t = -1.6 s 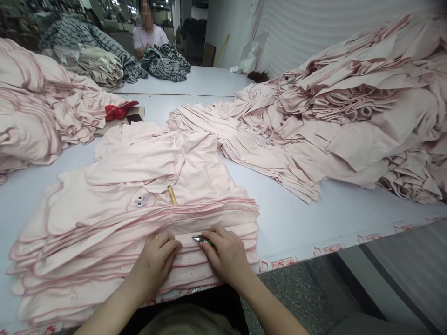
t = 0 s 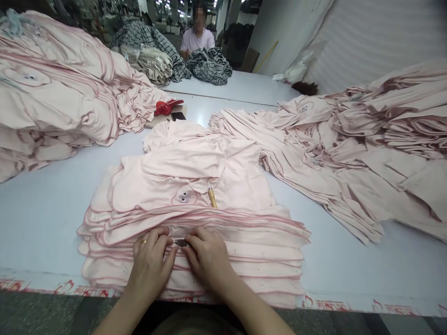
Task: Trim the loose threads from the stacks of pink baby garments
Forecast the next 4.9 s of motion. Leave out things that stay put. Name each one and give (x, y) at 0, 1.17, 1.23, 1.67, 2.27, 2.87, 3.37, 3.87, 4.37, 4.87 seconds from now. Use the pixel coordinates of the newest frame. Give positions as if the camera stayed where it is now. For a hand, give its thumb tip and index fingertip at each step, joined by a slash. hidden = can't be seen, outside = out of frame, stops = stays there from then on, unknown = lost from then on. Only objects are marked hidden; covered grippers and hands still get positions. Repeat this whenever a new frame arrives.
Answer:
small green thread snips: (182, 243) (176, 243) (183, 246) (246, 239) (280, 254) (250, 243) (236, 248) (218, 241) (209, 241) (204, 243)
flat stack of pink baby garments: (190, 219) (190, 217) (190, 219) (187, 216) (195, 210) (193, 215) (197, 216) (190, 220) (184, 218) (185, 216)
left hand: (172, 245)/(172, 244) (140, 247)/(149, 237) (141, 247)/(150, 240) (144, 227)/(149, 222) (192, 239)/(195, 228) (233, 242)/(233, 248) (224, 240)/(227, 246) (167, 240)/(171, 235) (197, 248)/(197, 248) (194, 242)/(195, 247)
right hand: (186, 246)/(185, 243) (177, 246)/(177, 241) (182, 250)/(182, 242) (254, 242)/(248, 233) (276, 255)/(274, 245) (250, 247)/(248, 240) (240, 249)/(236, 250) (223, 244)/(219, 241) (213, 244)/(211, 241) (208, 248)/(206, 244)

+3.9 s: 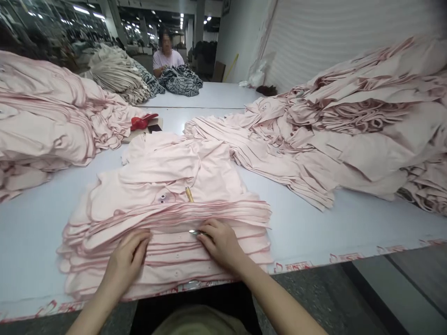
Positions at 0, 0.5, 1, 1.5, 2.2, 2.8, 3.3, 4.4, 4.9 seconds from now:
small green thread snips: (196, 233) (188, 235) (184, 237) (167, 239) (130, 241) (131, 240) (206, 238) (239, 231) (235, 230)
left hand: (147, 240)/(152, 236) (177, 243)/(178, 243) (173, 237)/(175, 243) (135, 239)/(137, 240) (111, 245)/(116, 239) (113, 246)/(120, 241) (122, 242)/(128, 240) unknown
right hand: (200, 235)/(197, 233) (192, 237)/(190, 234) (188, 241)/(186, 238) (171, 241)/(171, 239) (132, 245)/(135, 244) (134, 242)/(138, 243) (207, 242)/(207, 233) (240, 233)/(241, 234) (238, 230)/(237, 231)

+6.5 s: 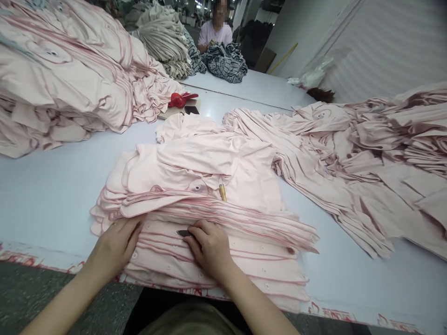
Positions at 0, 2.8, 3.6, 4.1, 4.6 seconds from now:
small green thread snips: (184, 234) (253, 268) (207, 253) (182, 246) (153, 238)
left hand: (138, 229)/(145, 220) (153, 221)/(149, 218) (150, 235)/(156, 221) (155, 245)/(160, 229) (134, 236)/(144, 229)
right hand: (187, 234)/(188, 233) (257, 272)/(256, 265) (210, 256)/(208, 252) (184, 248)/(185, 250) (154, 242)/(159, 243)

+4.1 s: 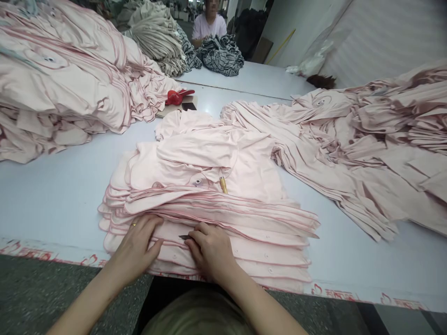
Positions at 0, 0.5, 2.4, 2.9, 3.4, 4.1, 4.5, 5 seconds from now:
small green thread snips: (186, 237) (158, 231) (287, 259) (287, 259) (282, 257) (257, 257) (250, 254) (221, 253)
flat stack of pink baby garments: (203, 200) (202, 203) (212, 196) (215, 195) (215, 195) (214, 196) (210, 196) (206, 194)
left hand: (160, 237)/(164, 223) (140, 229)/(149, 223) unknown
right hand: (188, 239)/(190, 241) (159, 235)/(163, 235) (289, 261)/(288, 256) (289, 262)/(288, 257) (284, 260)/(283, 255) (257, 260)/(258, 254) (252, 256)/(250, 254) (225, 255)/(225, 256)

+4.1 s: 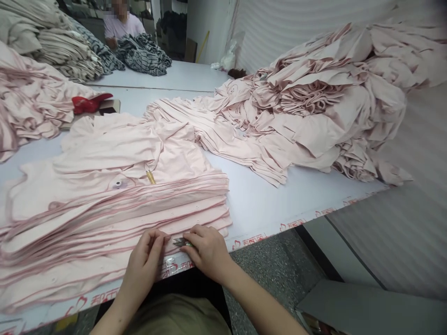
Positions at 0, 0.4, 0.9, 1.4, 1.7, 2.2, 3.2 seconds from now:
small green thread snips: (182, 243) (174, 244) (146, 256) (114, 265) (112, 268) (67, 278) (199, 211)
flat stack of pink baby garments: (122, 203) (118, 205) (119, 203) (117, 205) (117, 206) (119, 207) (115, 210)
left hand: (163, 236)/(164, 240) (105, 246)/(106, 249) (62, 276)/(67, 272) (57, 284)/(67, 274) (12, 298)/(23, 287) (29, 301)/(40, 286) (48, 256)/(61, 244)
right hand: (183, 246)/(183, 239) (175, 245)/(175, 243) (150, 257)/(151, 257) (116, 268)/(119, 267) (116, 268)/(118, 267) (69, 283)/(75, 276) (198, 217)/(199, 217)

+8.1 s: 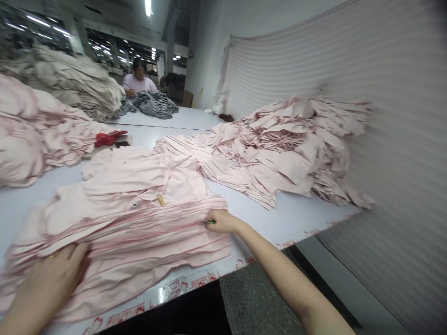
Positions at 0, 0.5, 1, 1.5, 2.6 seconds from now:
small green thread snips: (209, 221) (179, 238) (195, 221) (195, 211) (202, 220)
left hand: (84, 256)/(89, 249) (74, 269)/(85, 267) (88, 257)/(88, 260) (87, 239)/(80, 246) (87, 233)/(89, 233)
right hand: (207, 226)/(209, 229) (178, 239)/(176, 235) (197, 223)/(192, 221) (196, 218)/(195, 220) (206, 220)/(200, 219)

